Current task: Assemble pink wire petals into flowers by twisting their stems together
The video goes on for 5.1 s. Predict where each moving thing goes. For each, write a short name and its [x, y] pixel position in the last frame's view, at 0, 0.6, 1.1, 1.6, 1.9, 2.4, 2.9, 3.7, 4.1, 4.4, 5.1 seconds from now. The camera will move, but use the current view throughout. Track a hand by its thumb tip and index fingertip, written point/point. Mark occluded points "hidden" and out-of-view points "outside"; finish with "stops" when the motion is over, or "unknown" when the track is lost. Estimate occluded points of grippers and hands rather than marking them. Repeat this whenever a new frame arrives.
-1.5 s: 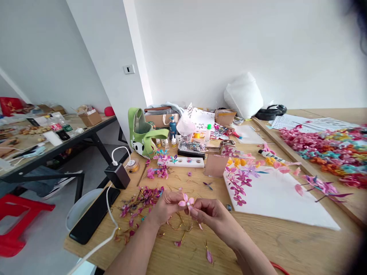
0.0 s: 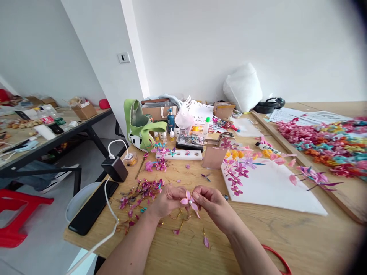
pink wire flower: [188, 199] [176, 179] [161, 169] [155, 167] [151, 166] [152, 168] [154, 167] [154, 167] [154, 166] stops
narrow pink wire petal: [194, 207] [195, 195] hidden hidden hidden hidden hidden hidden hidden hidden hidden
left hand: [190, 203]/[194, 208] [178, 183]/[179, 188] [163, 171]/[165, 175] [157, 169]/[158, 169] [153, 168]/[156, 169] [154, 168]/[155, 165] [155, 169]/[156, 165] [155, 168]/[158, 169] [156, 169]/[159, 170] [158, 169]/[161, 172] [159, 169]/[163, 174]
right hand: [193, 193]/[194, 203] [197, 189]/[198, 191] [200, 183]/[201, 184] [205, 182]/[204, 181] [199, 187]/[197, 188] [192, 194]/[192, 198] [190, 195]/[189, 200] [192, 173]/[189, 172] [192, 172]/[189, 174] [193, 172]/[189, 172] [188, 173]/[184, 176]

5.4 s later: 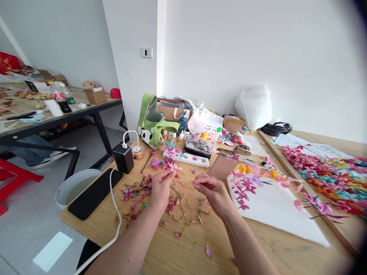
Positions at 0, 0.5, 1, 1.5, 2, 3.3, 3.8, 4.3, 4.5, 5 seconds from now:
pink wire flower: [174, 168] [186, 177] [182, 173] [168, 164] [164, 162] [177, 170] [185, 175] [187, 178] stops
small magenta wire petal: [197, 186] [190, 197] [186, 194] hidden hidden hidden hidden hidden hidden hidden
rounded light pink wire petal: hidden hidden hidden hidden hidden [188, 185] [191, 183] [195, 186] [198, 188] hidden
left hand: [177, 171]/[179, 173] [188, 179]/[192, 183] [183, 176]/[187, 176] [169, 167]/[171, 165] [166, 165]/[167, 164] [178, 172]/[181, 174] [186, 177]/[188, 177] [188, 181]/[190, 179] [191, 184]/[194, 183] [189, 182]/[191, 180]
right hand: [194, 184]/[192, 184] [190, 195]/[189, 195] [191, 191]/[185, 184] [202, 193]/[200, 191] [196, 198]/[192, 199] [191, 183]/[189, 185] [195, 182]/[194, 184] [200, 186]/[198, 187] [203, 189]/[200, 189] [211, 229]/[210, 229]

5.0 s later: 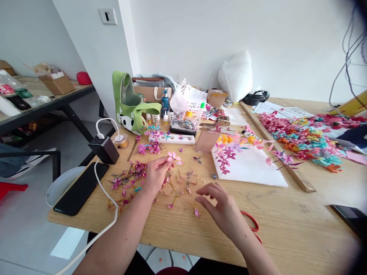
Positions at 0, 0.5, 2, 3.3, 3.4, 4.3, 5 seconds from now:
pink wire flower: [174, 158] [173, 158] [176, 162] [178, 163] [177, 162] [177, 160] [166, 154]
left hand: [174, 161]/[176, 158] [174, 160]/[175, 160] [176, 163]/[180, 165] [178, 164]/[182, 162] [177, 163]/[182, 163] [178, 161]/[182, 164] [166, 158]/[167, 155]
right hand: [197, 195]/[196, 196] [204, 212]/[200, 217] [186, 170]/[184, 181] [189, 169]/[184, 173] [191, 169]/[186, 174] [192, 171]/[190, 176] [182, 162]/[180, 166]

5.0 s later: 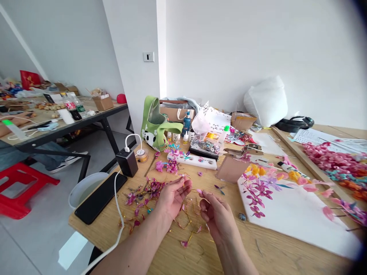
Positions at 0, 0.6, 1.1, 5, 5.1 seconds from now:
pink wire flower: [184, 177] [186, 179] [184, 175] [160, 247] [161, 251]
rounded light pink wire petal: [200, 192] [205, 192] [212, 191] hidden outside
left hand: [185, 181]/[186, 178] [186, 183]/[187, 180] [186, 180]/[186, 177] [158, 253]/[168, 256] [159, 257]/[168, 260]
right hand: [203, 191]/[199, 194] [208, 191]/[205, 194] [215, 190]/[213, 194] outside/[202, 274] [191, 225]/[189, 228]

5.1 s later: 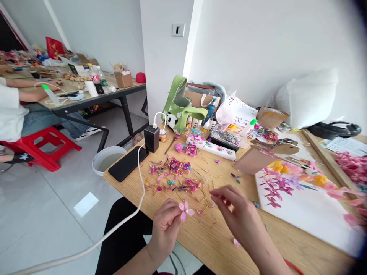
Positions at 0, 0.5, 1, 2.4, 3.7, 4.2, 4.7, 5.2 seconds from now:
pink wire flower: [186, 211] [188, 213] [189, 213] [189, 215] [191, 218] [191, 217] [180, 233] [157, 247]
left hand: [184, 214]/[192, 218] [185, 216]/[193, 218] [186, 216]/[193, 219] [184, 220]/[190, 224] [187, 220]/[194, 225] [187, 221]/[196, 221] [178, 234]/[187, 240] [156, 248]/[164, 249]
right hand: [215, 197]/[210, 199] [197, 181]/[192, 182] [202, 177]/[203, 181] [228, 232]/[222, 235] unknown

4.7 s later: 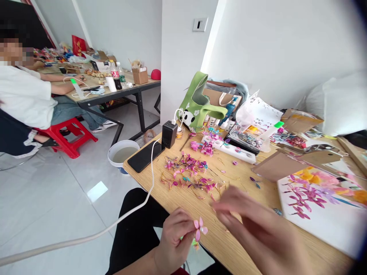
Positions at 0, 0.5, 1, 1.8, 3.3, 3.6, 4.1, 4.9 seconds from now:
pink wire flower: [200, 228] [178, 237] [173, 232] [174, 231] [179, 223] [178, 224] stops
small pink petal on gold wire: hidden [166, 182] [166, 184] [182, 203] [193, 204] hidden hidden hidden
left hand: [197, 229]/[207, 235] [177, 238]/[185, 240] [171, 234]/[176, 241] [170, 233]/[176, 241] [176, 227]/[181, 232] [175, 227]/[182, 232] [171, 225]/[178, 229] [172, 225]/[177, 232]
right hand: [223, 219]/[206, 208] [163, 181]/[163, 183] [168, 181]/[168, 185] [187, 200]/[186, 204] [199, 202]/[195, 207] [187, 193]/[185, 199] [187, 189]/[184, 193] [187, 185]/[186, 191]

